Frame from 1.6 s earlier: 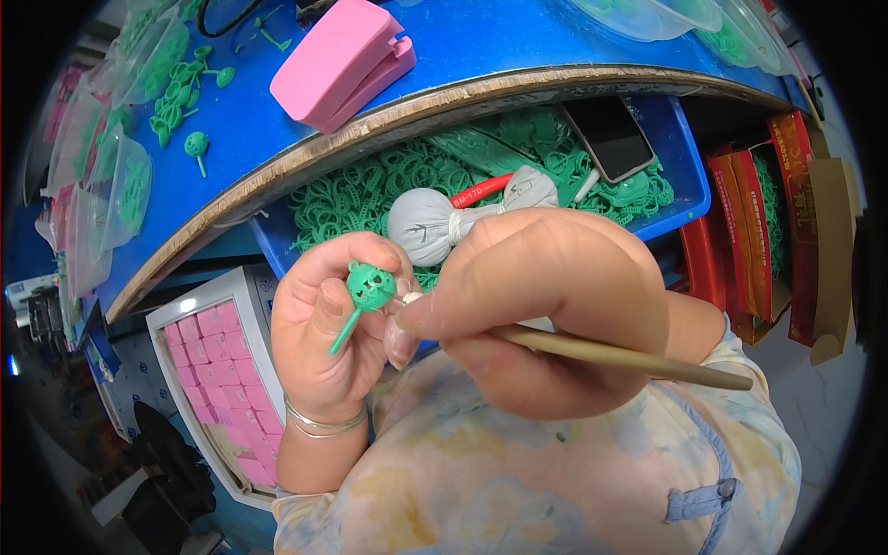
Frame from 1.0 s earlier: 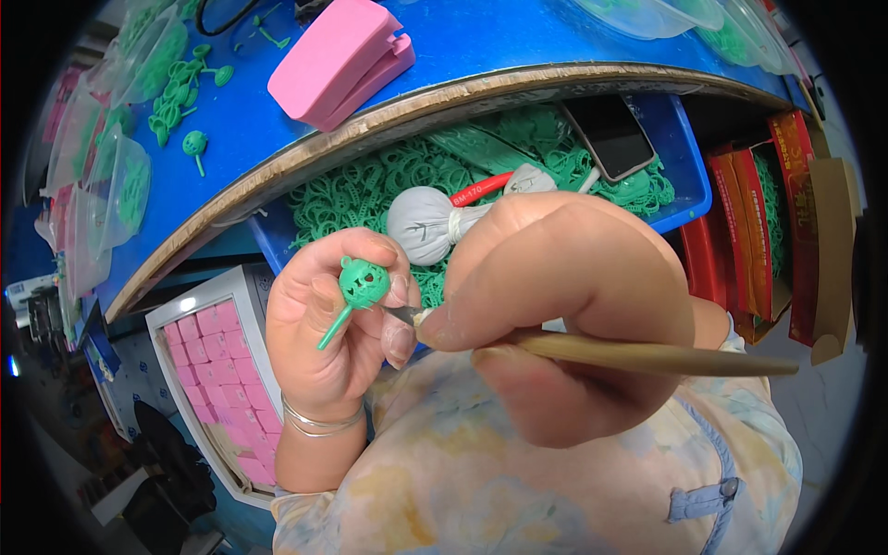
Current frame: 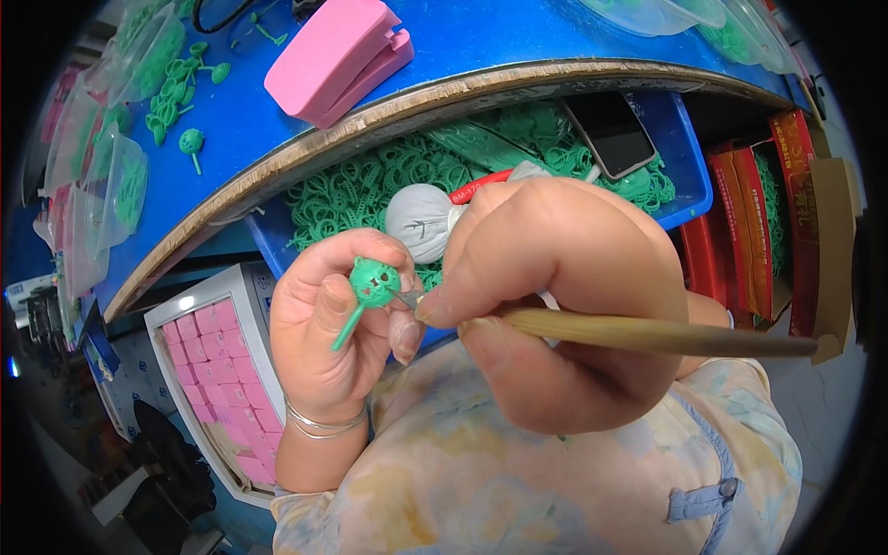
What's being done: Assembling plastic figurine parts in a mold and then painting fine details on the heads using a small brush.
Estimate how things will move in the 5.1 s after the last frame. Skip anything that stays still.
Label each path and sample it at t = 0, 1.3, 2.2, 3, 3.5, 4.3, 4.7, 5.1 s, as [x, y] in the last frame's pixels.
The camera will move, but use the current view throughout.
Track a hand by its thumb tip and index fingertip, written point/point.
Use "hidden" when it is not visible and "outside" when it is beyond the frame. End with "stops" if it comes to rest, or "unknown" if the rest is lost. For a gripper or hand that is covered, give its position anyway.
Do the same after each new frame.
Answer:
green dome-shaped piece with stem: [373, 286] [381, 291] [392, 290] [373, 278] [377, 279] [384, 275] [356, 263] [358, 266]
wooden-handled craft knife: [605, 330] [627, 331] [626, 333] [608, 369] [591, 400] [610, 387] [646, 362] [617, 303]
left hand: [313, 281]/[385, 242] [316, 304]/[387, 251] [324, 300]/[401, 253] [303, 289]/[381, 241] [318, 290]/[382, 240] [336, 291]/[396, 238] [296, 257]/[376, 216] [306, 279]/[369, 223]
right hand: [487, 324]/[449, 310] [492, 326]/[455, 304] [489, 300]/[460, 301] [479, 331]/[451, 315] [466, 321]/[430, 323] [477, 299]/[457, 317] [500, 307]/[459, 326] [464, 295]/[453, 272]

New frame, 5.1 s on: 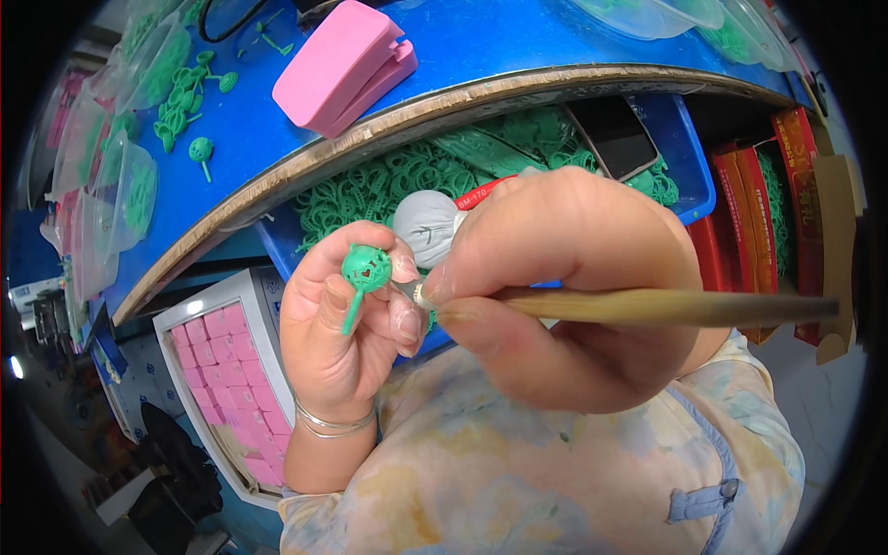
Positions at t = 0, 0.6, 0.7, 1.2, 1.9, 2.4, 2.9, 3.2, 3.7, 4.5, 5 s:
wooden-handled craft knife: [615, 307] [612, 309] [611, 309] [609, 327] [593, 336] [573, 405] [579, 315] [582, 318] [568, 345] [597, 269] [599, 321]
left hand: [316, 283]/[376, 229] [325, 292]/[378, 225] [324, 291]/[377, 224] [338, 288]/[382, 230] [337, 283]/[386, 229] [327, 266]/[376, 232] [336, 280]/[372, 221] [338, 283]/[372, 222] [331, 280]/[372, 231] [356, 289]/[385, 223] [322, 284]/[386, 220]
right hand: [467, 299]/[456, 277] [458, 316]/[446, 286] [456, 316]/[445, 285] [447, 315]/[444, 293] [440, 332]/[427, 311] [446, 337]/[414, 326] [462, 322]/[435, 286] [454, 313]/[431, 286] [455, 321]/[420, 303] [524, 285]/[450, 261] [505, 321]/[472, 285]

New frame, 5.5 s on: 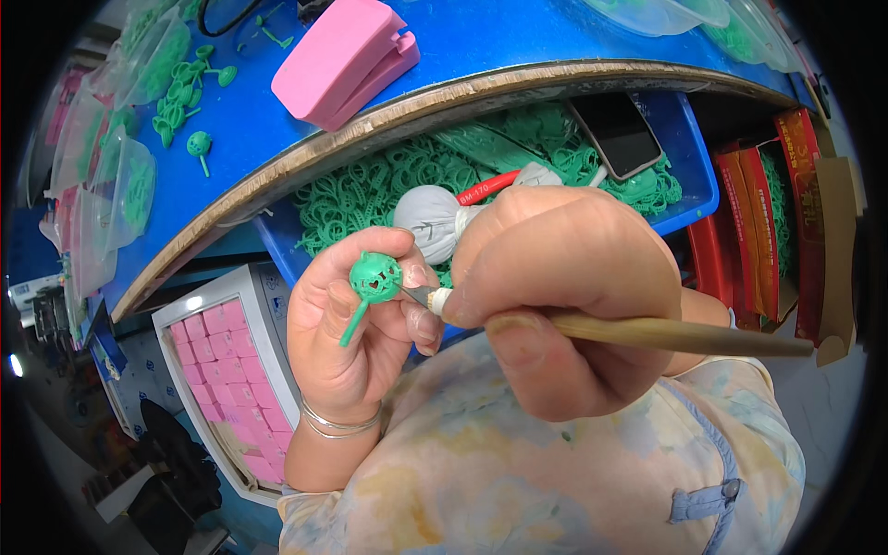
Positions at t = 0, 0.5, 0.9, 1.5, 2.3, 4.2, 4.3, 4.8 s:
wooden-handled craft knife: [605, 330] [630, 267] [614, 251] [611, 290] [606, 295] [591, 350] [591, 352] [604, 317]
left hand: [308, 291]/[386, 232] [329, 290]/[401, 236] [321, 275]/[393, 228] [310, 281]/[380, 224] [318, 282]/[385, 226] [309, 290]/[386, 228] [312, 293]/[387, 231] [324, 302]/[390, 234]
right hand: [498, 315]/[460, 293] [473, 273]/[453, 284] [466, 273]/[447, 284] [523, 316]/[448, 273] [508, 315]/[436, 273] [477, 325]/[440, 306] [476, 321]/[440, 307] [489, 316]/[445, 309]

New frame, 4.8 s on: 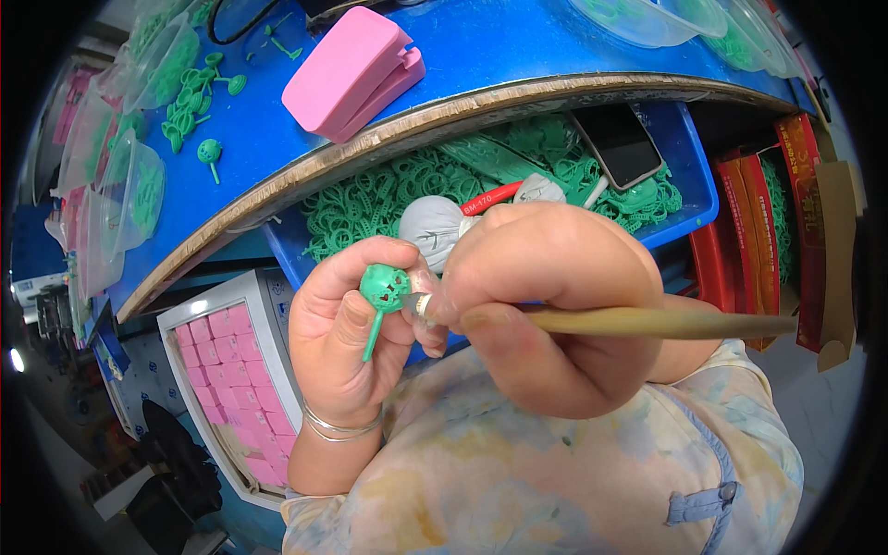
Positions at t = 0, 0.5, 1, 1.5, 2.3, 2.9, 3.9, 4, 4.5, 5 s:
green dome-shaped piece with stem: [384, 290] [375, 285] [377, 285] [377, 287] [384, 279] [387, 280] [397, 282] stops
wooden-handled craft knife: [599, 322] [580, 398] [571, 405] [570, 411] [631, 303] [614, 303] [620, 299] [626, 318] [624, 304] [608, 259]
left hand: [336, 306]/[399, 242] [315, 290]/[390, 232] [308, 292]/[391, 232] [314, 293]/[392, 237] [338, 290]/[399, 226] [339, 288]/[404, 226] [363, 296]/[411, 230] [365, 298]/[414, 230] [396, 300]/[412, 237] [399, 299]/[400, 229]
right hand: [492, 321]/[452, 314] [485, 339]/[448, 336] [478, 334]/[450, 337] [478, 329]/[451, 331] [506, 310]/[471, 277] [468, 331]/[442, 292] [483, 287]/[463, 272] [486, 292]/[467, 275] [467, 281]/[461, 280] [478, 273]/[454, 267]

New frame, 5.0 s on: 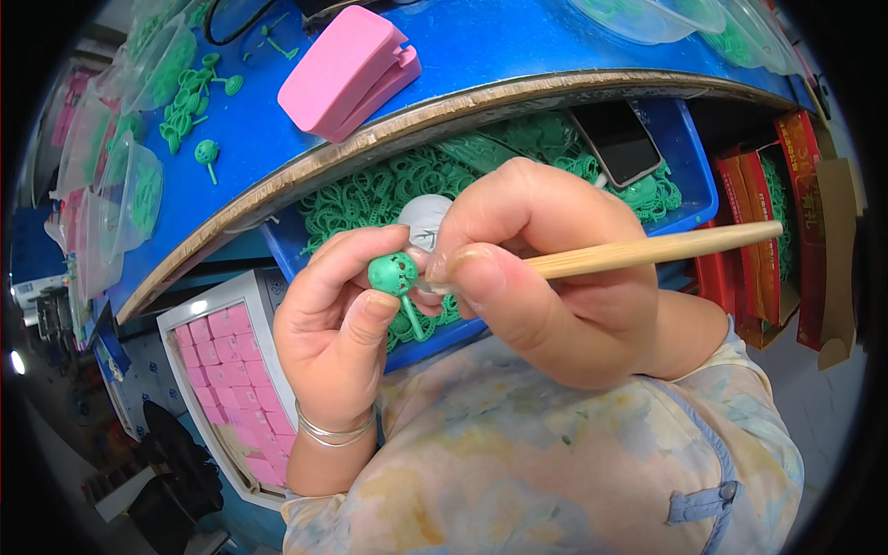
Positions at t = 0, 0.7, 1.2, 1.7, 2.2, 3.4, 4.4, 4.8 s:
green dome-shaped piece with stem: [393, 276] [387, 280] [372, 270] [373, 271] [376, 277] [388, 317] [409, 296] [404, 292]
wooden-handled craft knife: [599, 257] [588, 289] [541, 295] [569, 276] [562, 274] [656, 260] [537, 276] [535, 279]
left hand: [391, 300]/[393, 230] [371, 297]/[383, 227] [306, 257]/[369, 212] [323, 251]/[378, 220] [328, 255]/[380, 216] [337, 335]/[382, 260] [441, 335]/[391, 256] [428, 327]/[375, 250]
right hand: [467, 273]/[444, 267] [484, 306]/[427, 261] [480, 282]/[447, 242] [479, 267]/[447, 249] [458, 271]/[426, 253] [654, 294]/[599, 329] [455, 279]/[479, 304] [442, 275]/[474, 328]

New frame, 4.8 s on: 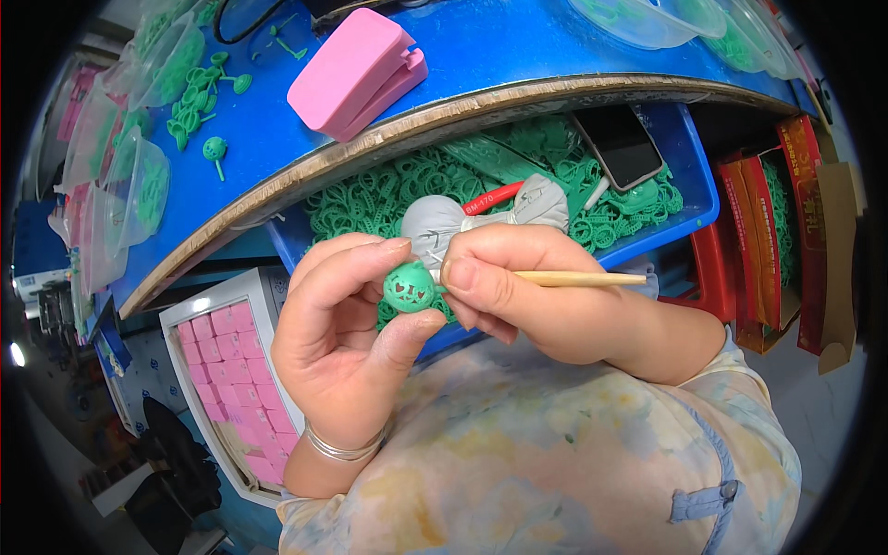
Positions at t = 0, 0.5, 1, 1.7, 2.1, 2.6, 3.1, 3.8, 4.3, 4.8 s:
green dome-shaped piece with stem: [409, 289] [406, 280] [419, 291] [408, 286] [407, 288] [410, 291] [408, 294] [415, 290] [418, 288] [430, 287]
wooden-handled craft knife: [538, 277] [540, 297] [550, 284] [621, 284] [612, 300] [605, 287] [574, 370] [600, 272] [563, 350] [605, 370]
left hand: [433, 324]/[382, 247] [421, 311]/[377, 228] [429, 322]/[401, 245] [424, 318]/[398, 250] [427, 316]/[399, 252] [435, 318]/[408, 250] [439, 325]/[410, 254] [440, 317]/[411, 244] [440, 317]/[422, 249] [453, 317]/[433, 242]
right hand: [448, 272]/[477, 326] [468, 294]/[482, 302] [472, 282]/[504, 292] [513, 307]/[488, 267] [485, 332]/[472, 287] [486, 306]/[462, 280] [482, 312]/[440, 302] [482, 293]/[477, 274] [454, 333]/[451, 313] [477, 368]/[463, 313]

